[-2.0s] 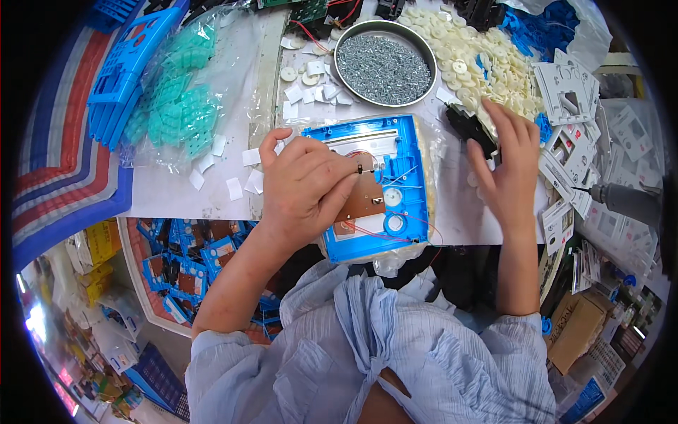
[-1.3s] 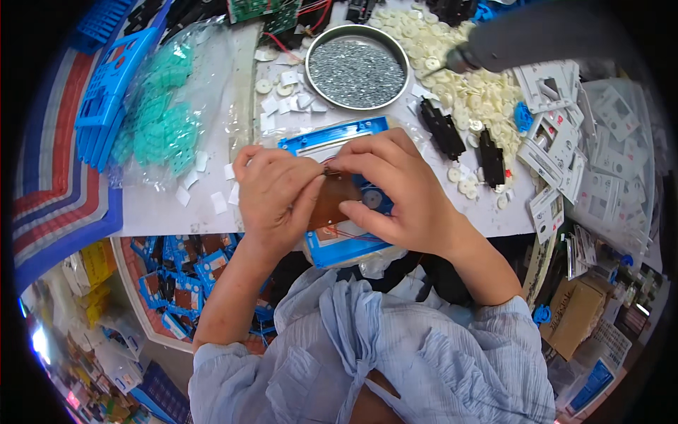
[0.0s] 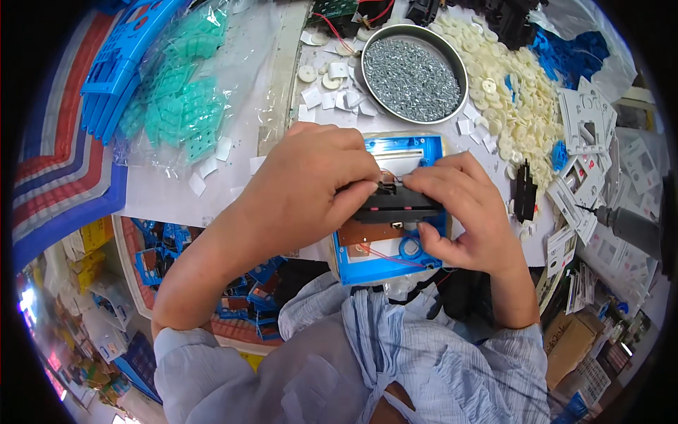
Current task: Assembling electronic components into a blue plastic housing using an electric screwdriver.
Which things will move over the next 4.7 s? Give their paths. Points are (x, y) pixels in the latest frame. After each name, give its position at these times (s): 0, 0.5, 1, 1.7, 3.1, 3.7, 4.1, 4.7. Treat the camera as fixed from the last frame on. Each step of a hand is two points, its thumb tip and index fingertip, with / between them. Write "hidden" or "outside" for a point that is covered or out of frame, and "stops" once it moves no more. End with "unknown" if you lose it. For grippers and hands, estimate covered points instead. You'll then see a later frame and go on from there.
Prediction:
black plastic component: (394, 204) (395, 202) (398, 208) (395, 213) (395, 229) (391, 215) (387, 204) (383, 204)
left hand: (365, 188)/(364, 182) (367, 186)/(367, 181) (357, 230)/(363, 199) (368, 241)/(370, 195) (375, 245)/(376, 215) (379, 243)/(381, 190) (368, 232)/(371, 185) (368, 231)/(370, 187)
right hand: (427, 225)/(413, 183) (430, 226)/(411, 180) (420, 229)/(411, 186) (416, 235)/(407, 189) (430, 253)/(423, 218) (425, 241)/(411, 195) (416, 229)/(402, 179) (408, 222)/(398, 193)

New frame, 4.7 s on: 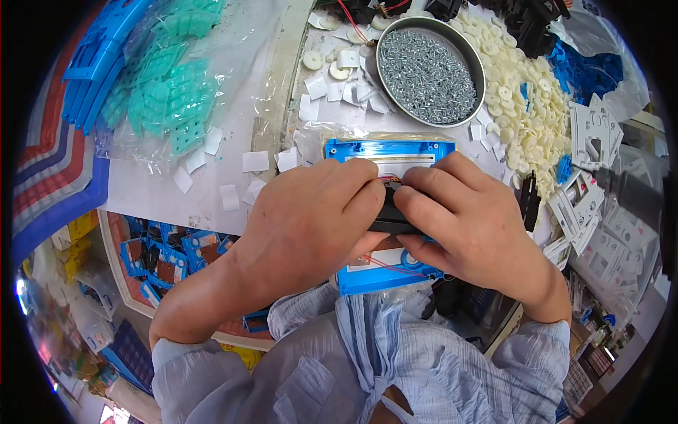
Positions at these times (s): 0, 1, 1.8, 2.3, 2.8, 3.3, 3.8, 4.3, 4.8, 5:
black plastic component: (392, 214) (400, 214) (412, 217) (429, 230) (429, 230) (429, 230) (429, 230) (429, 230) (406, 214) (402, 219)
gray electric screwdriver: (642, 197) (642, 197) (636, 212) (632, 219) (655, 170) (653, 181) (635, 312) (624, 280) (644, 185) (644, 185)
left hand: (370, 239)/(377, 193) (371, 238)/(384, 190) (374, 231)/(391, 169) (439, 91)/(432, 77) (408, 85)/(411, 73) (463, 103)/(443, 91) (443, 222)/(445, 208) (419, 229)/(435, 161) (372, 185)/(385, 176) (374, 193)/(382, 185)
right hand: (415, 232)/(408, 203) (416, 242)/(410, 186) unknown

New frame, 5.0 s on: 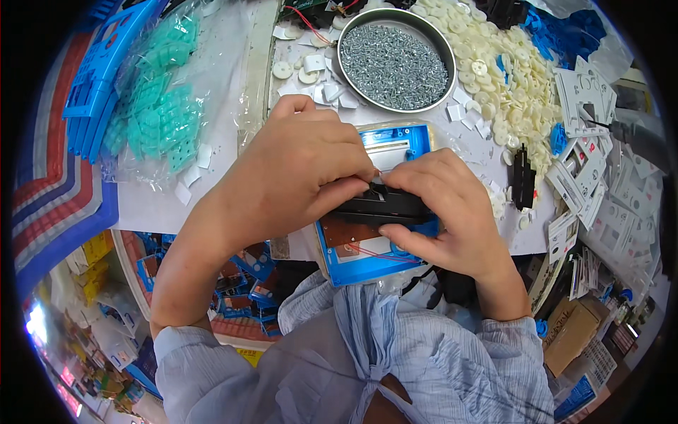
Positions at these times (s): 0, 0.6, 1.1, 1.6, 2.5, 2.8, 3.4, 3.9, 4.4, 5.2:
black plastic component: (379, 206) (381, 205) (382, 205) (383, 204) (398, 208) (391, 213) (378, 209) (377, 208) (381, 209) (370, 208)
left hand: (351, 184)/(357, 176) (352, 184)/(355, 172) (347, 191)/(354, 177) (342, 186)/(347, 173) (352, 195)/(351, 184) (337, 207)/(341, 192) (366, 175)/(349, 173) (364, 174)/(348, 171) (365, 179)/(355, 173) (361, 181)/(354, 174)

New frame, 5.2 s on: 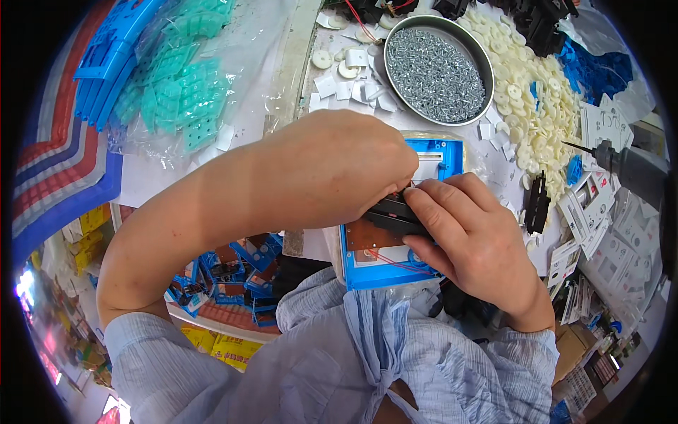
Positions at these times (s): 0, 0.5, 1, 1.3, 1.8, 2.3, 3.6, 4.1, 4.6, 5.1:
black plastic component: (398, 216) (393, 220) (394, 220) (393, 221) (405, 218) (402, 217) (399, 221) (406, 226) stops
gray electric screwdriver: (640, 173) (640, 173) (640, 173) (640, 173) (640, 173) (640, 173) (640, 173) (640, 173) (640, 173) (636, 204)
left hand: (392, 187)/(384, 179) (389, 196)/(392, 181) (389, 193)/(389, 183) (386, 198)/(391, 187) (380, 192)/(390, 184) (388, 193)/(388, 186) (374, 232)/(399, 192) (380, 243)/(393, 204) (383, 227)/(401, 186) (375, 241)/(394, 194)
right hand: (416, 243)/(415, 193) (414, 246)/(412, 195) (411, 245)/(412, 194) (412, 245)/(412, 191) (412, 243)/(427, 186) (412, 243)/(415, 184) (407, 243)/(414, 195) (404, 251)/(413, 194) (407, 255)/(423, 187) unknown

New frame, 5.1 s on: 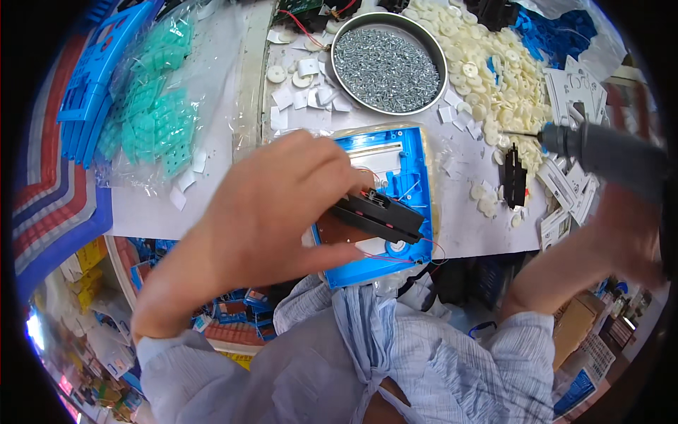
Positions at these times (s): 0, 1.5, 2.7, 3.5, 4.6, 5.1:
black plastic component: (377, 215) (376, 207) (388, 206) (371, 173) (353, 157) (352, 150)
gray electric screwdriver: (612, 155) (561, 239) (637, 200) stops
left hand: (347, 237)/(355, 188) (351, 223)/(358, 201) (348, 228)/(365, 201) (352, 197)/(326, 143) (327, 215)/(337, 159) (327, 215)/(339, 156)

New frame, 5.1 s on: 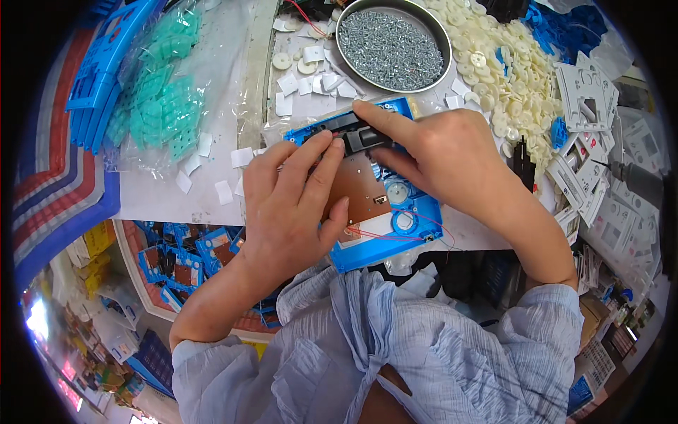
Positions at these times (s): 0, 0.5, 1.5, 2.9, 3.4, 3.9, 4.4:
blue plastic housing with circuit board: (369, 189) (372, 196) (372, 196) (383, 202) (187, 308) hidden hidden
black plastic component: (352, 136) (374, 143) (374, 143) (392, 149) (164, 293) hidden hidden
gray electric screwdriver: (644, 185) (644, 185) (590, 257) (624, 97) (651, 165) (660, 213) (660, 213)
left hand: (328, 201)/(338, 141) (382, 59)/(382, 52) (397, 198)/(406, 195) (358, 168)/(382, 108) (168, 302)/(162, 288) (179, 285)/(173, 286) (187, 255)/(177, 244)

